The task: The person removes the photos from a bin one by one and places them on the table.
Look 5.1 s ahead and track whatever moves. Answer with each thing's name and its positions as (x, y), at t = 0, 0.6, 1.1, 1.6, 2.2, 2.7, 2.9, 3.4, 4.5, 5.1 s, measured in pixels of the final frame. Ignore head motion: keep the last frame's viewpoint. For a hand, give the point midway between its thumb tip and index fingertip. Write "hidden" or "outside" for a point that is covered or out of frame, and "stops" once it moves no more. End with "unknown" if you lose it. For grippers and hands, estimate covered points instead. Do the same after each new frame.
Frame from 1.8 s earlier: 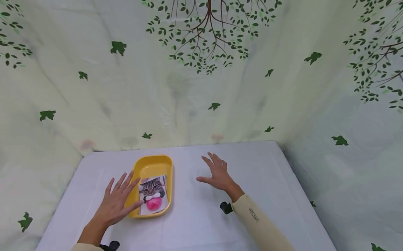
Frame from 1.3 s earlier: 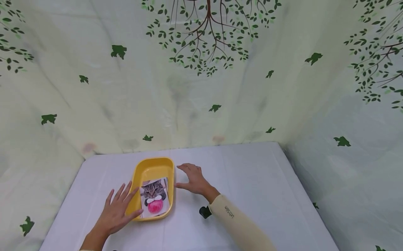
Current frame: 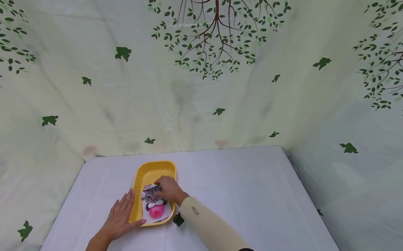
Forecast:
photo of tabby cat with pink ball: (156, 203) (157, 203) (156, 203) (155, 204) (154, 204) (154, 204) (153, 203) (153, 199) (193, 171) (190, 181)
right hand: (149, 190) (147, 189) (143, 191) (144, 192) (144, 191) (145, 191) (145, 190) (147, 185) (190, 157) (186, 167)

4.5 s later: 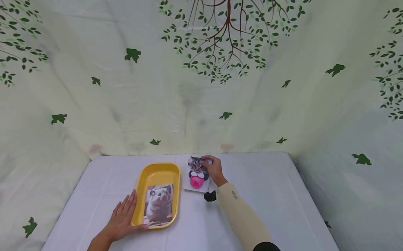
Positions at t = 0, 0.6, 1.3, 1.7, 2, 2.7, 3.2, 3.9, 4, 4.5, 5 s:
photo of tabby cat with pink ball: (198, 174) (194, 184) stops
right hand: (195, 160) (190, 169) (183, 169) (166, 180) (156, 184) (147, 188) (151, 190) (148, 191) (147, 191) (145, 191) (146, 194)

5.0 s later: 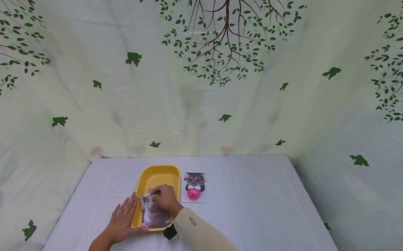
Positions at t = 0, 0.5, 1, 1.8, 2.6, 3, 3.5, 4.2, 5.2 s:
photo of white hamster: (156, 209) (160, 201) (171, 185) (214, 182) (219, 187) stops
right hand: (146, 197) (155, 184) (170, 168) (209, 166) (214, 173) (213, 170) (185, 171) (149, 190) (149, 195)

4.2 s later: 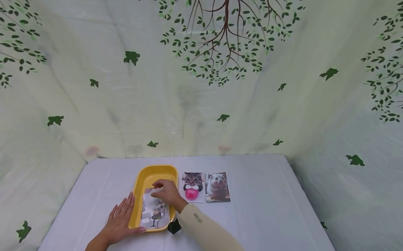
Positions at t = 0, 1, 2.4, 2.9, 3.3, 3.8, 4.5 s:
pale photo of animal with wine glass: (156, 208) (154, 209) (154, 205) (171, 184) (196, 179) (225, 182) (242, 188)
right hand: (147, 190) (147, 195) (148, 189) (170, 167) (193, 161) (219, 165) (236, 174)

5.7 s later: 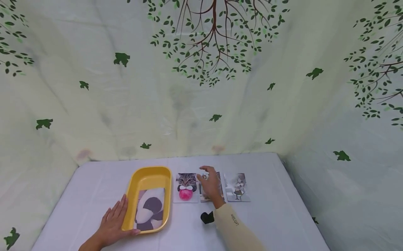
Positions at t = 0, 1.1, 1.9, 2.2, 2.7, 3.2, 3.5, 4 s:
right hand: (193, 171) (142, 192) (139, 192) (140, 193) (142, 193) (140, 193) stops

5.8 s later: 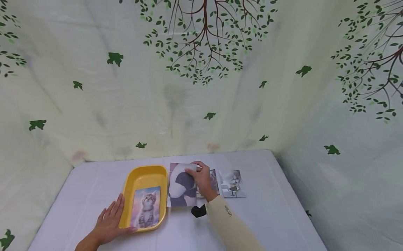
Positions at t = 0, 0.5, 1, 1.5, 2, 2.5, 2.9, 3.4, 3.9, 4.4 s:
photo of dark and white rounded shapes: (183, 185) (209, 185) (238, 183) (256, 184) (259, 185) stops
right hand: (182, 167) (206, 167) (234, 167) (254, 170) (257, 171) (257, 171) (238, 168) (186, 180) (151, 190) (140, 191)

